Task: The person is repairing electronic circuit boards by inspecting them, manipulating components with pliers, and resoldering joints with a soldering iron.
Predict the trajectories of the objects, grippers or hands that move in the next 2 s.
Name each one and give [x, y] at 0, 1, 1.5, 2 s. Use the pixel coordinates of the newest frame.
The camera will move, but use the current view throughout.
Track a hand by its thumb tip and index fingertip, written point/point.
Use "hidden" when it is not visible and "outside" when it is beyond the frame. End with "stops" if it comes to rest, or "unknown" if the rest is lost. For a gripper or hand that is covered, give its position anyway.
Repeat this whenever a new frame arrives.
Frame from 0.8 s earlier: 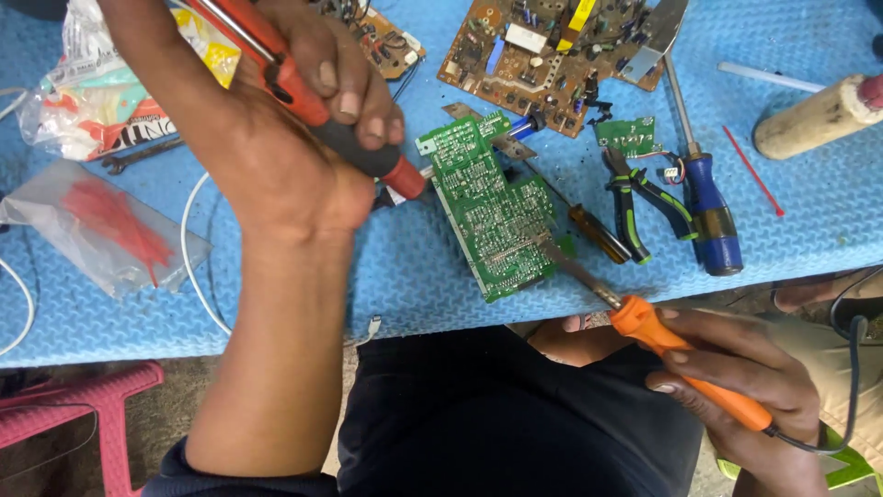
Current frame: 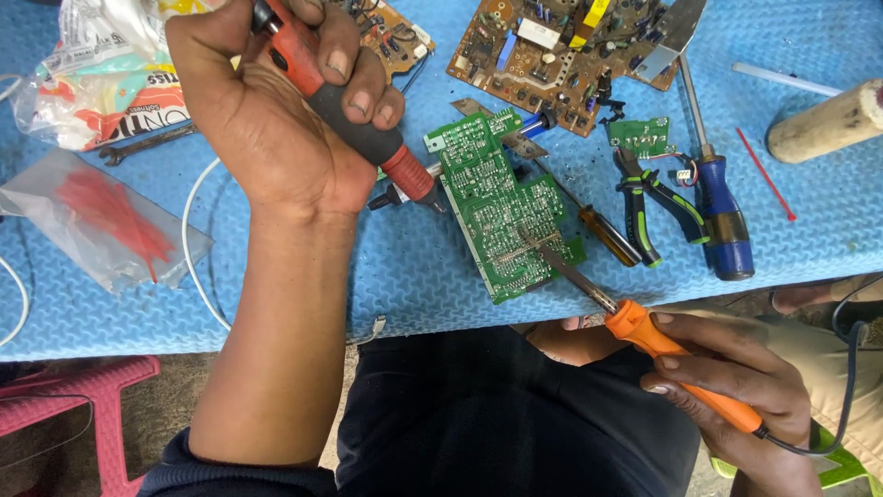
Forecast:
red and black desoldering pump: [331, 99] [453, 103] [484, 112] [495, 114]
left hand: [247, 14]/[299, 34] [467, 70]/[459, 11] [496, 104]/[514, 29] [508, 116]/[535, 49]
right hand: [654, 392]/[660, 366] [688, 390]/[651, 374] stops

